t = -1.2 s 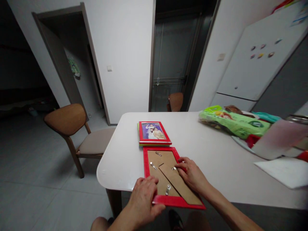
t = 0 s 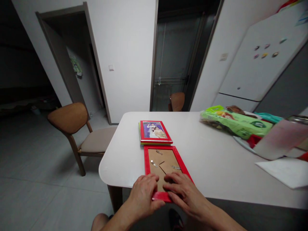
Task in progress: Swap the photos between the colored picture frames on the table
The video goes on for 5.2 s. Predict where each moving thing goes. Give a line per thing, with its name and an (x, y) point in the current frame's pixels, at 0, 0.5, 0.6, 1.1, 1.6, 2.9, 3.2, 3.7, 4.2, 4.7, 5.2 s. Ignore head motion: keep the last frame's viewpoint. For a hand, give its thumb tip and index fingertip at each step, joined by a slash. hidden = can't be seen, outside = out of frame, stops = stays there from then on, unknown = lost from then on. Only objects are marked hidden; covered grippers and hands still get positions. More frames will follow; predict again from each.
red picture frame with photo of couple in red and black: (167, 171) (167, 172) (167, 172) (168, 177) (170, 180) (222, 157) (217, 155) (218, 159) stops
red picture frame for purple wedding photo: (155, 132) (155, 132) (155, 132) (155, 132) (155, 132) (155, 132) (155, 132) (155, 130) (165, 156) (162, 177) (160, 175)
purple wedding photo with cream paper insert: (155, 131) (155, 131) (155, 131) (155, 131) (155, 131) (155, 131) (155, 131) (155, 129) (165, 156) hidden hidden
left hand: (163, 206)/(159, 192) (164, 207)/(160, 189) (163, 207)/(160, 188) (164, 217)/(161, 188) (165, 221)/(163, 190) (212, 171)/(202, 161) (207, 168)/(197, 158) (151, 145)/(153, 144) (159, 156)/(156, 148) (183, 207)/(188, 194) (177, 202)/(177, 184)
right hand: (169, 190)/(162, 188) (152, 168)/(153, 172) (153, 169)/(153, 173) (159, 151)/(161, 153) (163, 149)/(164, 151) (236, 154)/(233, 152) (223, 149)/(222, 146) (161, 142)/(160, 138) (171, 152)/(170, 141) (176, 169)/(170, 161) (174, 169)/(169, 160)

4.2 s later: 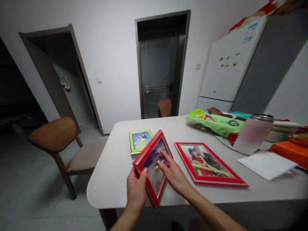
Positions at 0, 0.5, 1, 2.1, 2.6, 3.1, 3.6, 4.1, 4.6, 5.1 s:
red picture frame for purple wedding photo: (155, 167) (154, 191) (152, 188) (147, 187) (147, 186) (148, 184) (152, 187) (158, 189) (156, 188) (159, 185)
brown backing board of red frame: hidden (155, 189) (152, 187) (146, 182) (145, 185) (146, 183) (149, 184) (127, 182) (111, 189) (109, 190)
purple wedding photo with cream paper insert: (155, 167) hidden hidden hidden hidden hidden hidden (152, 178) (155, 185) (156, 179)
left hand: (147, 169)/(145, 160) (176, 223)/(180, 206) (170, 218)/(169, 196) (137, 185)/(133, 172) (137, 183)/(132, 172) (136, 181)/(131, 171) (139, 182)/(133, 171) (114, 177)/(115, 179) (100, 183)/(97, 179) (168, 211)/(156, 175)
right hand: (158, 162)/(158, 151) (166, 180)/(160, 172) (166, 179)/(161, 170) unknown

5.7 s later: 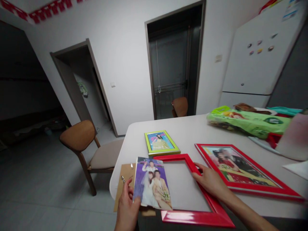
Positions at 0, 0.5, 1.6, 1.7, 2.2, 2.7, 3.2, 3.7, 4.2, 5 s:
red picture frame for purple wedding photo: (187, 188) (185, 189) (187, 191) (187, 191) (187, 191) (184, 186) (182, 187) (182, 187) (182, 187) (177, 180)
brown backing board of red frame: (125, 183) (125, 183) (125, 183) (125, 183) (125, 183) (125, 183) (125, 183) (129, 187) (144, 185) (178, 178)
purple wedding photo with cream paper insert: (152, 184) (154, 185) (181, 181) (187, 183) (184, 182) (182, 182) (179, 184) (181, 184) (181, 184) hidden
left hand: (137, 193)/(132, 179) (141, 202)/(140, 188) (163, 187)/(155, 173) (169, 196)/(162, 177) (184, 225)/(178, 193) (180, 229)/(182, 198) (178, 222)/(186, 205) (142, 221)/(146, 192) (139, 207)/(141, 187) (186, 217)/(175, 189)
right hand: (195, 171)/(193, 162) (191, 172)/(188, 163) (192, 168)/(190, 157) (197, 168)/(193, 156) (191, 168)/(184, 158) (187, 166)/(183, 164) (185, 169)/(183, 161) (154, 182)/(152, 175) (160, 199)/(152, 180) (193, 191)/(183, 180)

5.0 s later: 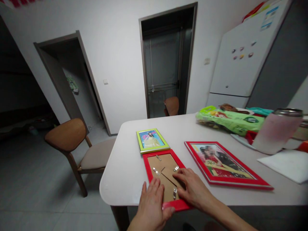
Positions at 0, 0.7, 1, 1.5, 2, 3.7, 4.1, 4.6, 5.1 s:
red picture frame for purple wedding photo: (167, 178) (170, 182) (170, 182) (168, 181) (169, 182) (184, 163) (222, 158) (220, 161) (221, 162)
brown backing board of red frame: (167, 177) (170, 182) (169, 181) (167, 179) (168, 181) (175, 155) hidden hidden hidden
left hand: (175, 214)/(165, 187) (172, 224)/(166, 199) (168, 220)/(165, 198) (168, 220)/(164, 198) (168, 222)/(165, 201) (199, 188)/(186, 175) (216, 173)/(206, 171) (199, 171)/(191, 161) (151, 157)/(154, 157)
right hand: (182, 188)/(173, 178) (180, 173)/(177, 175) (181, 178)/(177, 177) (178, 210)/(170, 206) (158, 176)/(154, 177) (191, 172)/(181, 166) (231, 150)/(223, 143) (230, 152)/(223, 147) (170, 156)/(168, 155)

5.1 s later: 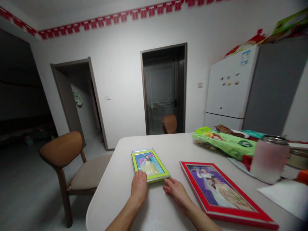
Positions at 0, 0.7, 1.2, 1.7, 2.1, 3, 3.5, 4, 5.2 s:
lime green picture frame: (149, 165) (150, 170) (150, 202) (159, 212) (157, 211) (156, 212) (155, 210) (155, 213) (163, 217)
brown backing board of green frame: hidden hidden (146, 204) (170, 212) (164, 208) (145, 208) (145, 208) (146, 212) (130, 209)
blue photo of woman in gown with cream paper insert: (149, 164) (150, 169) hidden hidden hidden hidden hidden hidden (158, 187)
left hand: (145, 179)/(148, 178) (154, 196)/(155, 187) (135, 190)/(135, 179) (145, 215)/(135, 195) (140, 215)/(133, 196) (137, 222)/(133, 199) (137, 222)/(133, 199) (136, 223)/(133, 199) (129, 199)/(131, 196)
right hand: (164, 179)/(163, 178) (161, 174)/(160, 174) outside/(160, 219) outside (170, 211)/(163, 199) (144, 208)/(143, 210) (139, 204)/(140, 209) (148, 183)/(148, 186) (147, 210)/(144, 198)

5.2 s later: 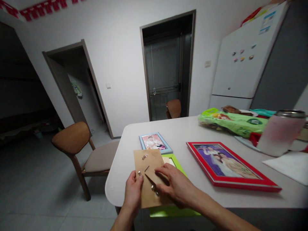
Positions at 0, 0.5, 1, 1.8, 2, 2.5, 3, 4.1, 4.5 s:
brown backing board of green frame: (152, 178) (128, 184) (115, 183) stops
blue photo of woman in gown with cream paper insert: (169, 163) (162, 181) (168, 176) (140, 178) (141, 172) (162, 181) (164, 185) (167, 182) (176, 182)
left hand: (143, 174)/(144, 172) (119, 180)/(117, 174) (180, 207)/(164, 178) (134, 182)/(133, 177) (135, 180)/(133, 174) (147, 187)/(148, 176) (153, 179)/(154, 171) (165, 187)/(165, 179) (160, 195)/(159, 182)
right hand: (160, 182)/(157, 173) (183, 176)/(180, 167) (181, 168)/(182, 157) (184, 171)/(182, 160) (171, 172)/(168, 166) (169, 163)/(162, 158) (171, 169)/(163, 162) (174, 166)/(165, 169) (176, 163)/(171, 159)

